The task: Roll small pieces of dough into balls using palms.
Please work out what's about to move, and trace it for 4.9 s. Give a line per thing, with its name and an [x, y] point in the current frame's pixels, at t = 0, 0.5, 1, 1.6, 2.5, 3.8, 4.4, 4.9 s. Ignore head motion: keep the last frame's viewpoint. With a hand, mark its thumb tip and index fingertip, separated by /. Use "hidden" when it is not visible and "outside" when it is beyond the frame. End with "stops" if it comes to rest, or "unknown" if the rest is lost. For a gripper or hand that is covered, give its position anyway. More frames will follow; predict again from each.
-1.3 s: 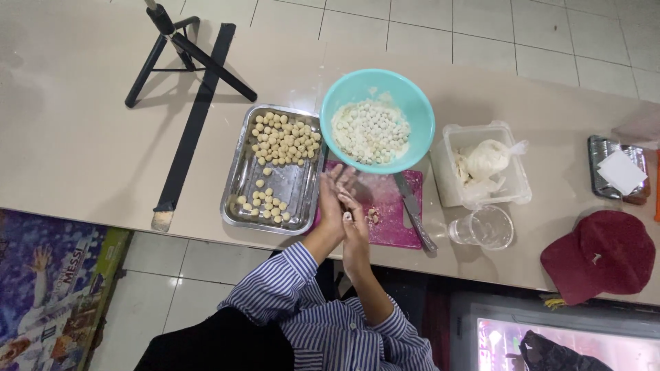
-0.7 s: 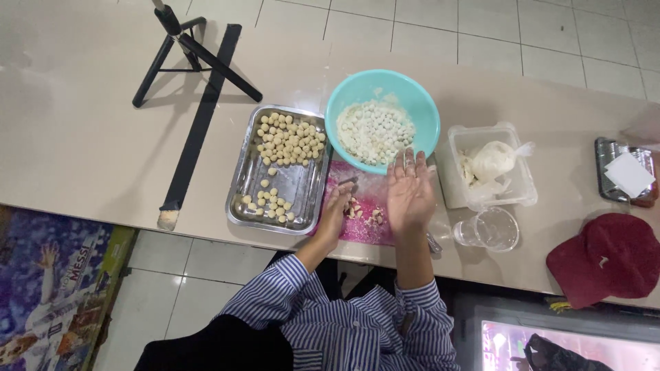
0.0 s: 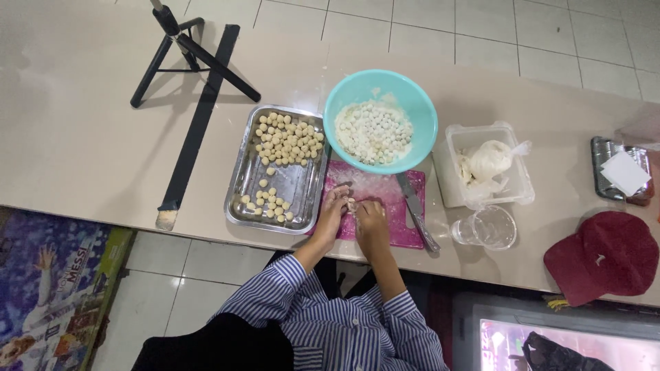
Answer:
left hand: [343, 197]/[348, 188] [345, 192]/[354, 187] [358, 189]/[371, 179] [344, 190]/[356, 176] [345, 184]/[366, 175] [344, 186]/[360, 182] [328, 190]/[334, 184] [337, 195]/[344, 187]
right hand: [358, 220]/[354, 207] [361, 215]/[360, 203] [357, 205]/[360, 184] [355, 208]/[356, 177] [351, 211]/[350, 182] [344, 225]/[345, 196] [410, 184]/[398, 174] [362, 212]/[366, 197]

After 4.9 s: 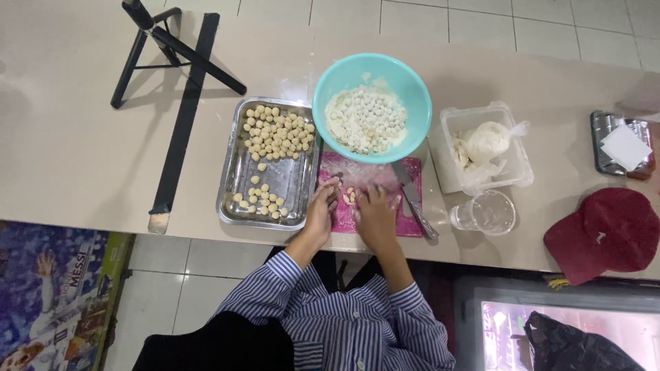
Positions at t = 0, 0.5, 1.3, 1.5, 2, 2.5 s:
left hand: [330, 189]/[337, 180] [332, 189]/[341, 181] [331, 172]/[357, 157] [335, 181]/[360, 175] [340, 189]/[361, 184] [343, 186]/[362, 178]
right hand: [356, 205]/[359, 190] [364, 211]/[364, 204] [320, 224]/[324, 192] [342, 205]/[348, 174] [349, 201]/[355, 170] [355, 203]/[364, 166]

